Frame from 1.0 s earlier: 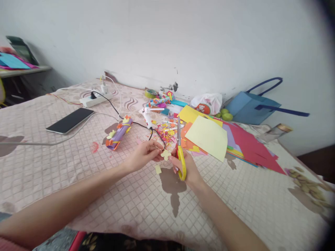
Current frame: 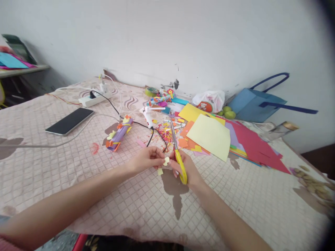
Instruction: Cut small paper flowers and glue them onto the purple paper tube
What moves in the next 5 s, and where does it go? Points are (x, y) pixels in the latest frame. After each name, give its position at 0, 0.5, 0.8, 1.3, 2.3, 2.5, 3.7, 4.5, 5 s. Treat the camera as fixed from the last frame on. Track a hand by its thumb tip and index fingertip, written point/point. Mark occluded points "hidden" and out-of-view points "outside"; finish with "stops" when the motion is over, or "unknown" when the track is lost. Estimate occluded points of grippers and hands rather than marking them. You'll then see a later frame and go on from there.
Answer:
yellow-handled scissors: (177, 151) (177, 152) (176, 152) (178, 151) (176, 155) (173, 159) stops
pale yellow paper flower: (166, 161) (165, 165) (164, 156) (165, 157) (157, 144) (154, 139) stops
left hand: (168, 163)/(164, 160) (168, 163)/(166, 160) (166, 158)/(163, 157) (168, 161)/(163, 160) (160, 145)/(156, 147) (157, 140)/(154, 143) (156, 138)/(152, 140) stops
right hand: (167, 161)/(171, 160) (167, 159)/(171, 160) (166, 162)/(170, 160) (167, 161)/(171, 159) (170, 160)/(171, 165) (166, 164)/(170, 169) (168, 166)/(174, 170) stops

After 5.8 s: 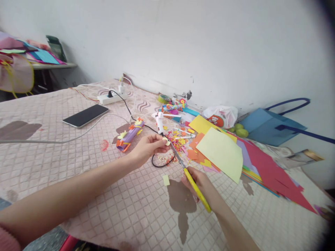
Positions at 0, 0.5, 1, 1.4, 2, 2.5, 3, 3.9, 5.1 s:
yellow-handled scissors: (185, 169) (185, 169) (185, 170) (185, 171) (187, 172) (187, 171) (188, 170) (187, 169) (191, 165)
pale yellow paper flower: (167, 142) (167, 142) (166, 141) (165, 143) (165, 143) (165, 143) (166, 142) (165, 142) (154, 145)
left hand: (169, 142)/(164, 143) (168, 141)/(165, 143) (167, 140)/(164, 142) (167, 141)/(164, 143) (168, 142)/(164, 143) (167, 142)/(165, 143) (167, 141)/(164, 142) (167, 142)/(164, 142) (167, 178)/(168, 176)

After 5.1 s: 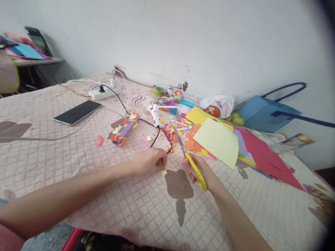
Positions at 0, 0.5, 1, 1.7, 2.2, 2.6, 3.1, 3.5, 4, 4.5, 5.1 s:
yellow-handled scissors: (187, 155) (184, 153) (184, 153) (185, 153) (184, 156) (179, 160) stops
small pale yellow paper rectangle: (164, 172) (170, 161) (172, 162) (172, 161) (167, 143) (163, 135) stops
left hand: (164, 168)/(165, 167) (171, 158)/(171, 158) (174, 161)/(172, 160) (176, 162)/(169, 161) (170, 144)/(165, 147) (165, 137)/(160, 139) stops
right hand: (179, 163)/(185, 166) (173, 161)/(178, 163) (174, 159)/(179, 160) (173, 160)/(179, 160) (177, 160)/(180, 163) (173, 167)/(179, 172) stops

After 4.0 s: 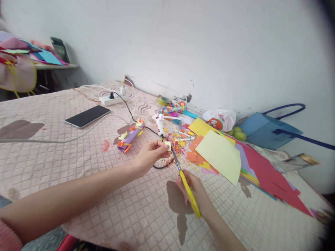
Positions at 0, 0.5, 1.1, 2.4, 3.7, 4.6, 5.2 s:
yellow-handled scissors: (181, 172) (181, 172) (181, 172) (193, 164) (181, 172) stops
small pale yellow paper rectangle: (168, 146) (168, 145) (168, 145) (176, 176) (167, 146) stops
left hand: (170, 147)/(165, 149) (170, 146)/(165, 149) (170, 146)/(165, 148) (181, 173)/(176, 174) (170, 144)/(166, 147) stops
right hand: (175, 178)/(181, 186) (175, 178)/(181, 186) (176, 178)/(182, 186) (180, 173)/(185, 173) (175, 178)/(181, 186) stops

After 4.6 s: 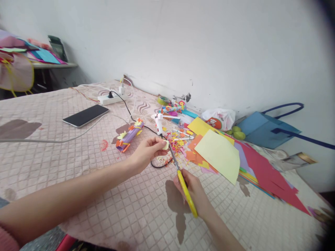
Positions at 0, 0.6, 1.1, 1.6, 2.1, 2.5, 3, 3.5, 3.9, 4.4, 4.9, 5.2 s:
yellow-handled scissors: (179, 172) (179, 171) (179, 171) (179, 171) (185, 168) (189, 163) (193, 163) (183, 169) (180, 172) stops
small pale yellow paper rectangle: (165, 145) (165, 145) (165, 145) (164, 145) (167, 151) (171, 174) (175, 170) (166, 144) stops
left hand: (167, 144)/(164, 146) (168, 143)/(164, 145) (167, 141)/(164, 144) (167, 141)/(163, 143) (171, 149)/(166, 151) (176, 172)/(174, 165) (179, 171)/(173, 172) (169, 146)/(165, 149) (168, 143)/(164, 146) stops
right hand: (173, 178)/(179, 185) (173, 178)/(179, 185) (173, 177)/(180, 185) (173, 177)/(180, 185) (177, 172)/(181, 181) (176, 175)/(182, 174) (179, 171)/(184, 173) (176, 175)/(180, 183) (174, 180)/(179, 184) stops

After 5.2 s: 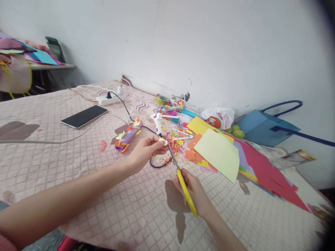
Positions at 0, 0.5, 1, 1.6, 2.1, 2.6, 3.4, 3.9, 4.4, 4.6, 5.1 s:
left hand: (167, 142)/(164, 145) (165, 140)/(162, 143) (163, 137)/(160, 140) (163, 137)/(160, 140) (163, 138)/(160, 141) (164, 138)/(161, 141) (164, 139)/(160, 141) (164, 139)/(160, 142) (165, 140)/(162, 144) stops

